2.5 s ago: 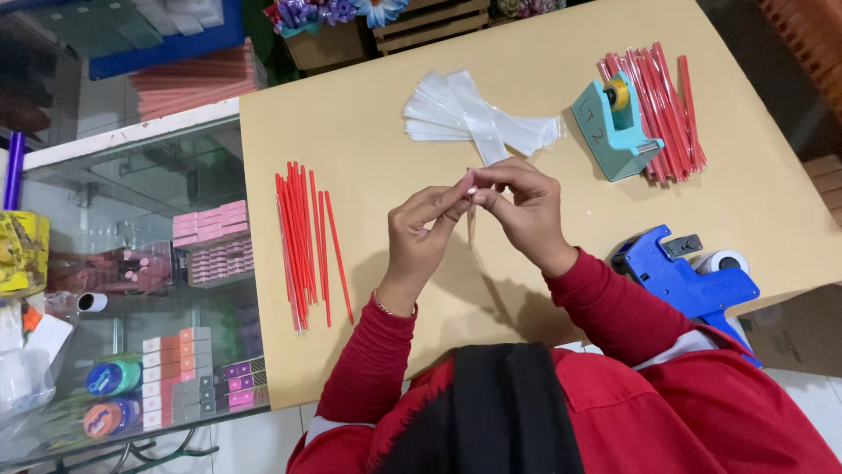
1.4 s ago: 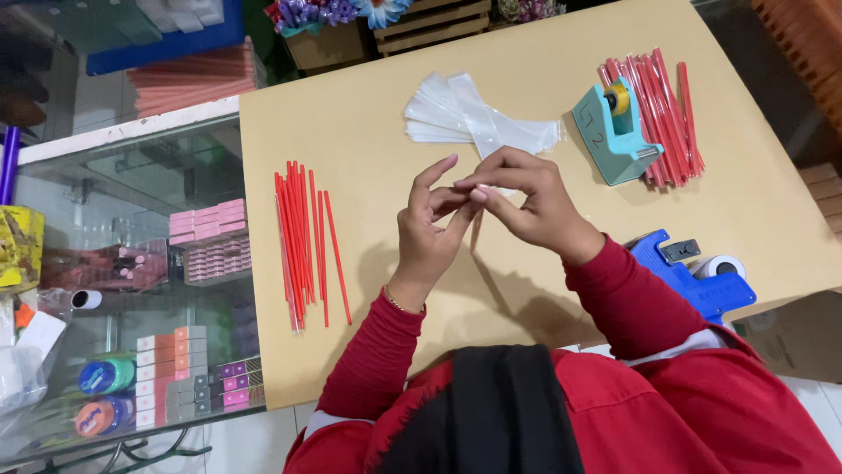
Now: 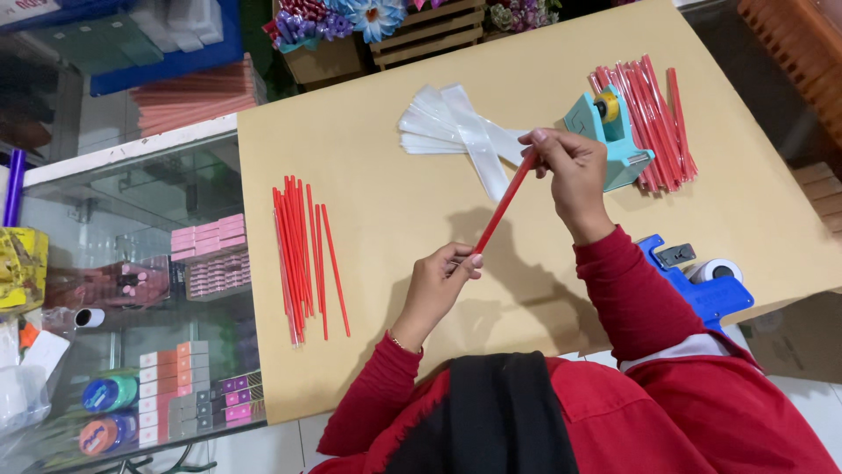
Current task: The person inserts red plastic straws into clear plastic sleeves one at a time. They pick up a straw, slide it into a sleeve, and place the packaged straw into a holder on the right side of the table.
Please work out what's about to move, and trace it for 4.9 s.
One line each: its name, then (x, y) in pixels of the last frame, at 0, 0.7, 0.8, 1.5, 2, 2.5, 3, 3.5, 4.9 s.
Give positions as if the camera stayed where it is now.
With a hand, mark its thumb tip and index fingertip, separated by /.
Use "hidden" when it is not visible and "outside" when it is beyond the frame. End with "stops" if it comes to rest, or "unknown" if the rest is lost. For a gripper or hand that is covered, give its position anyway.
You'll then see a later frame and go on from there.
red straws in clear sleeve: (504, 204) (512, 178) (511, 169) (667, 125) hidden hidden hidden hidden hidden
red plastic straw: (335, 270) (335, 270) (335, 270) (335, 270) (333, 247) (413, 238) (426, 247) (428, 249) (456, 260)
red plastic straw: (321, 271) (321, 271) (321, 271) (321, 271) (321, 271) (321, 271) (321, 271) (311, 255) (373, 223)
left hand: (477, 260)/(478, 253) (478, 257)/(485, 250) (482, 252)/(486, 244) (370, 270)/(336, 247) (365, 272)/(352, 251) (422, 258)/(426, 230) (429, 255)/(422, 231) (331, 263)/(319, 261) (375, 226)/(374, 218)
right hand: (535, 130)/(524, 137) (491, 207)/(488, 191) (475, 236)/(474, 213) (692, 157)/(682, 150) (576, 164)/(578, 145) (453, 239)/(442, 223) (456, 240)/(455, 234) (457, 240)/(458, 235) (478, 245)/(482, 241)

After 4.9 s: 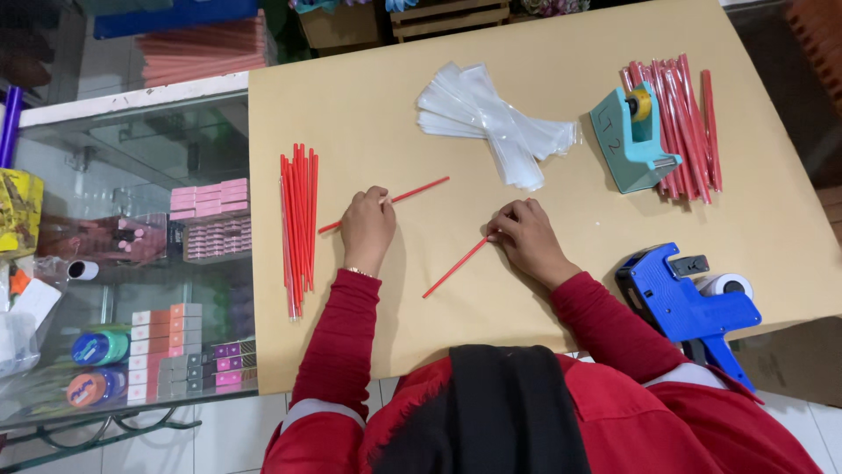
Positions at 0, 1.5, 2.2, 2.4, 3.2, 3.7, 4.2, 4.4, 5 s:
red plastic straw: (474, 250) (479, 234) (478, 232) (477, 233) (471, 237) (493, 195) (602, 115) (604, 113) (575, 115)
red plastic straw: (385, 203) (484, 227) (484, 228) (482, 227) (473, 232) (489, 192) (608, 108) (613, 106) (592, 106)
clear plastic sleeve: hidden (514, 152) (516, 148) (519, 147) (383, 189) (365, 204) (457, 246) (465, 253) (460, 257)
left hand: (385, 205)/(384, 197) (461, 243)/(470, 234) (462, 243)/(470, 233) (465, 240)/(470, 229) (373, 184)/(377, 184) (342, 186)/(344, 175) (463, 218)/(460, 213) (475, 226)/(467, 219) (476, 223)/(473, 218)
right hand: (489, 235)/(493, 231) (544, 175)/(543, 175) (540, 175)/(540, 170) (547, 170)/(545, 164) (474, 235)/(482, 229) (506, 198)/(505, 197) (579, 129)/(566, 124) (581, 127)/(569, 122) (541, 145)/(530, 141)

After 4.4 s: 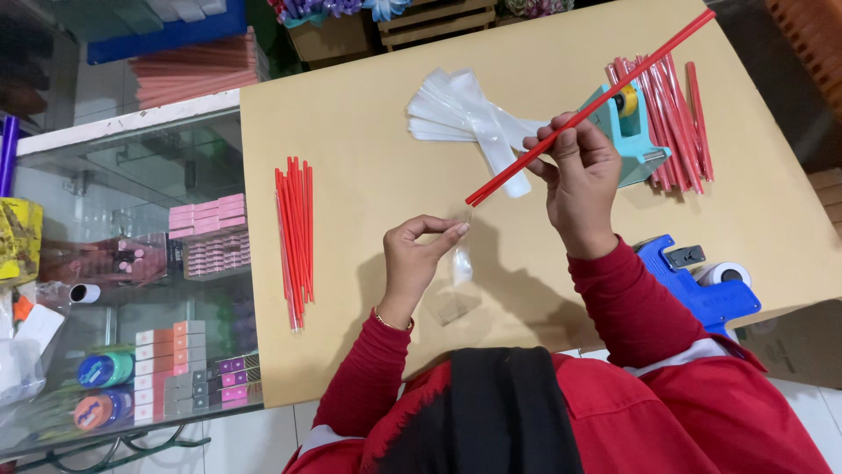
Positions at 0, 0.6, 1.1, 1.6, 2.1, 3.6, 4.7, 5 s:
red plastic straw: (588, 112) (559, 115) (487, 187) (453, 256) (471, 224) (477, 219) (465, 231) (482, 213)
red plastic straw: (585, 108) (556, 112) (485, 185) (450, 255) (468, 221) (476, 216) (465, 228) (481, 210)
clear plastic sleeve: (459, 257) (455, 262) (455, 266) (449, 263) (466, 221) (474, 213) (465, 228) (481, 210)
left hand: (468, 230)/(460, 223) (468, 227)/(465, 221) (464, 228)/(468, 223) (458, 209)/(461, 207) (442, 246)/(445, 238) (440, 242)/(440, 240) (446, 241)/(444, 234) (443, 237)/(442, 232)
right hand: (566, 126)/(555, 122) (527, 146)/(516, 143) (510, 143)/(531, 88) (472, 194)/(472, 188) (511, 167)/(517, 162) (525, 175)/(531, 173) (503, 227)/(503, 226) (525, 185)/(557, 154)

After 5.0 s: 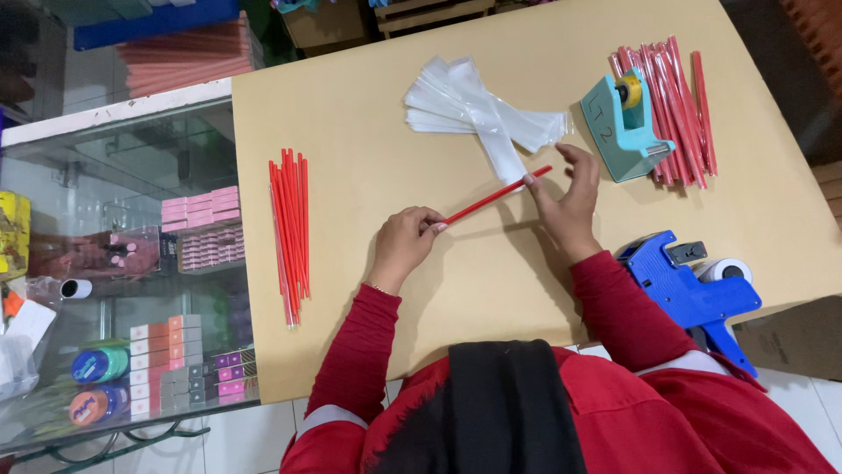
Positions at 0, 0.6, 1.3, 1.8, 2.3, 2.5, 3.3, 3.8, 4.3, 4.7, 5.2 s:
red plastic straw: (482, 204) (500, 203) (496, 208) (495, 216) (473, 230) (467, 227) (462, 229) (455, 231) (467, 230) stops
red plastic straw: (480, 201) (498, 201) (495, 205) (493, 213) (473, 227) (467, 224) (462, 227) (455, 229) (467, 227) stops
clear plastic sleeve: (480, 201) (498, 201) (495, 205) (493, 213) (473, 227) (467, 224) (462, 226) (455, 227) (467, 227) stops
left hand: (442, 228)/(441, 224) (461, 240)/(460, 231) (456, 243)/(456, 233) (462, 247)/(459, 237) (444, 238)/(444, 233) (440, 231)/(440, 230) (428, 229)/(428, 227) (410, 236)/(412, 231) (447, 231)/(443, 228) (445, 227)/(441, 227) (446, 236)/(440, 235)
right hand: (526, 176)/(560, 144) (545, 160)/(564, 148) (551, 158)/(562, 149) (562, 148)/(573, 141) (503, 228)/(498, 208) (495, 220)/(494, 219) (505, 222)/(508, 217) (500, 222)/(498, 219) (493, 227)/(496, 222) stops

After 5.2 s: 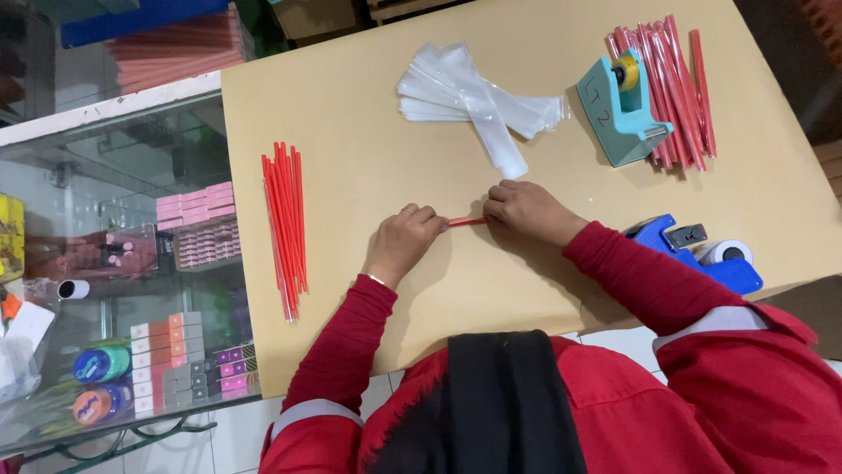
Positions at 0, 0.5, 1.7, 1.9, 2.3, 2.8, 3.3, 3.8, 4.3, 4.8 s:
red plastic straw: (464, 222) (464, 221) (465, 223) (465, 220) (463, 221) (463, 219) (460, 222) (477, 226) (489, 235) (467, 192)
red plastic straw: (464, 220) (464, 219) (465, 220) (465, 218) (463, 219) (463, 217) (460, 219) (474, 225) (487, 234) (469, 192)
clear plastic sleeve: (464, 221) (464, 219) (465, 222) (465, 219) (463, 220) (463, 218) (460, 220) (477, 225) (489, 233) (468, 189)
left hand: (443, 228)/(437, 227) (444, 227)/(439, 224) (448, 225)/(446, 221) (447, 223)/(444, 218) (446, 223)/(444, 220) (438, 224)/(439, 225) (437, 227)/(436, 226) (429, 217)/(437, 207) (476, 259)/(483, 256) (465, 225)/(465, 220)
right hand: (491, 218)/(493, 213) (493, 219)/(492, 216) (485, 218)/(486, 215) (485, 215)/(488, 213) (486, 219)/(483, 217) (481, 224)/(478, 218) (480, 224)/(481, 215) (474, 221)/(476, 223) (483, 224)/(492, 234) (684, 101)/(686, 96)

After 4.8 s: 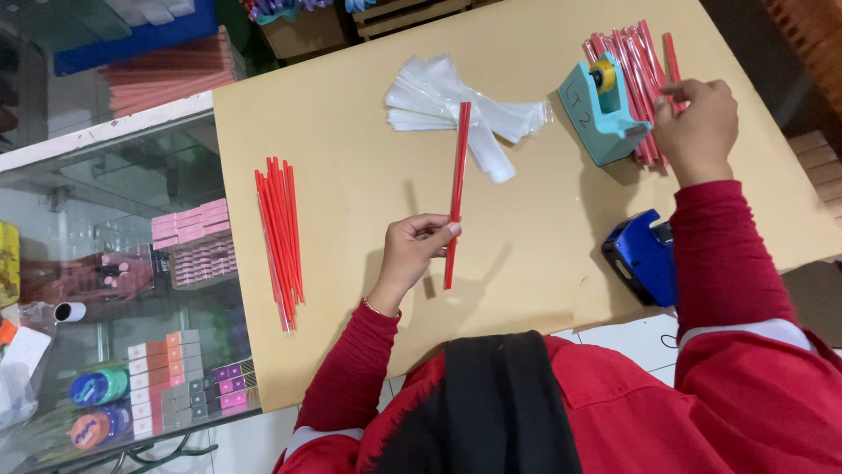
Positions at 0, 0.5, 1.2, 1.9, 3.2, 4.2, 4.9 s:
red plastic straw: (457, 195) (457, 199) (448, 181) (445, 171) (449, 169) (450, 179) (461, 190)
red plastic straw: (459, 195) (460, 199) (451, 181) (447, 171) (451, 169) (453, 179) (463, 190)
clear plastic sleeve: (458, 192) (459, 196) (450, 178) (446, 168) (450, 166) (451, 176) (462, 188)
left hand: (456, 228)/(456, 222) (458, 230)/(456, 222) (455, 216)/(451, 206) (454, 206)/(453, 196) (457, 208)/(455, 198) (459, 218)/(456, 208) (466, 229)/(462, 216)
right hand: (661, 99)/(663, 94) (635, 114)/(633, 122) (609, 165)/(608, 170) (463, 188)/(459, 195) (460, 178)/(459, 188) (451, 197)/(454, 181) (454, 173)/(461, 203)

